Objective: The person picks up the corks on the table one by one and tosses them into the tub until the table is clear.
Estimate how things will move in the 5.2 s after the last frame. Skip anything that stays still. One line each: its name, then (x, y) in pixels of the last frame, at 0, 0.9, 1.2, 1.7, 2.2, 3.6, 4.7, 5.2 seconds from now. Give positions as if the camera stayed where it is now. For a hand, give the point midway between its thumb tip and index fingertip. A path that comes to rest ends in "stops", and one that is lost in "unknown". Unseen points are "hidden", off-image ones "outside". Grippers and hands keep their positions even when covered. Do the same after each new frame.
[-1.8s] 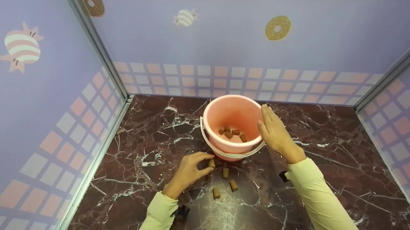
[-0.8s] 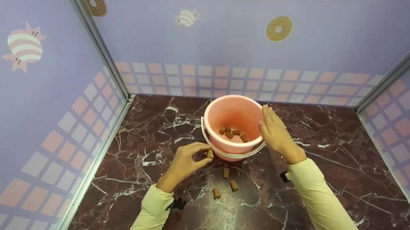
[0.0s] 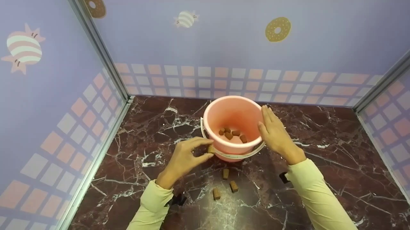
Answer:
brown cork: (211, 149) (214, 136) (219, 133) (222, 130) (223, 129) hidden hidden hidden
left hand: (210, 146) (213, 134) (217, 130) (221, 128) (221, 127) (220, 130) (218, 139) (217, 145)

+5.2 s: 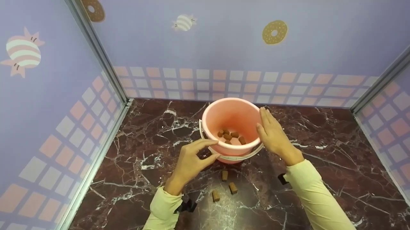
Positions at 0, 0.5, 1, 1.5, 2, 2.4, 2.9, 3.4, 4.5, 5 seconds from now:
left hand: (216, 146) (215, 152) (214, 161) (214, 169) (212, 176) (215, 181) (217, 186) (217, 188) stops

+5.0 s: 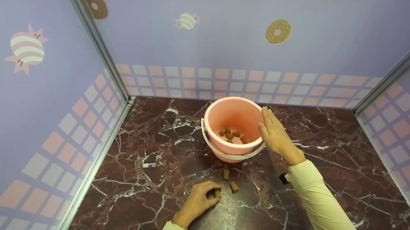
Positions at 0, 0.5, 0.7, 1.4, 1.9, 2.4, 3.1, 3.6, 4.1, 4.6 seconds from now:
brown cork: (217, 193) (217, 192) (217, 191) (217, 189) (217, 184) (217, 177) (218, 170) (217, 165) (217, 157) (218, 147)
left hand: (219, 190) (218, 189) (218, 188) (218, 185) (217, 181) (217, 174) (218, 166) (217, 161) (217, 154) (218, 144)

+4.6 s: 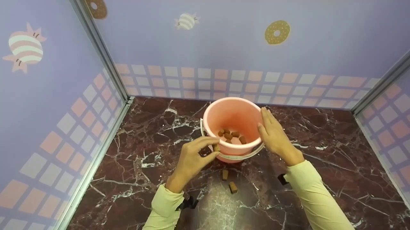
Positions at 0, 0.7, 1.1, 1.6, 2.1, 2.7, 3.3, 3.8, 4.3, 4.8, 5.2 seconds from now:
brown cork: (217, 148) (219, 139) (221, 136) (222, 135) (222, 133) hidden hidden hidden hidden hidden hidden
left hand: (217, 144) (219, 136) (221, 133) (223, 131) (222, 130) (222, 131) (219, 137) (219, 143) (219, 148) (219, 153) (220, 157)

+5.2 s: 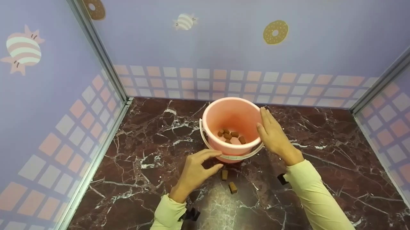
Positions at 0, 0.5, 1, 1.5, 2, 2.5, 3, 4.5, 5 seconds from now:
left hand: (219, 157) (221, 160) (222, 162) (223, 164) (222, 165) (223, 166) (224, 167) (224, 173) (225, 172)

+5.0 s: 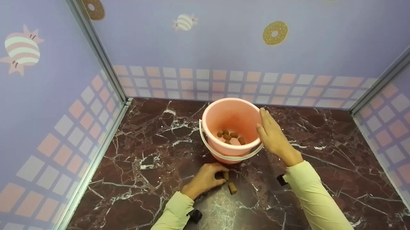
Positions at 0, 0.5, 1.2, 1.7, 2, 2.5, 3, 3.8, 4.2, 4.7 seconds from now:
brown cork: (226, 176) (226, 176) (224, 175) (224, 173) (223, 173) (224, 171) (224, 168) (223, 161) (222, 156) (223, 151)
left hand: (225, 173) (225, 173) (223, 171) (222, 170) (222, 169) (222, 168) (222, 164) (222, 158) (221, 153) (221, 149)

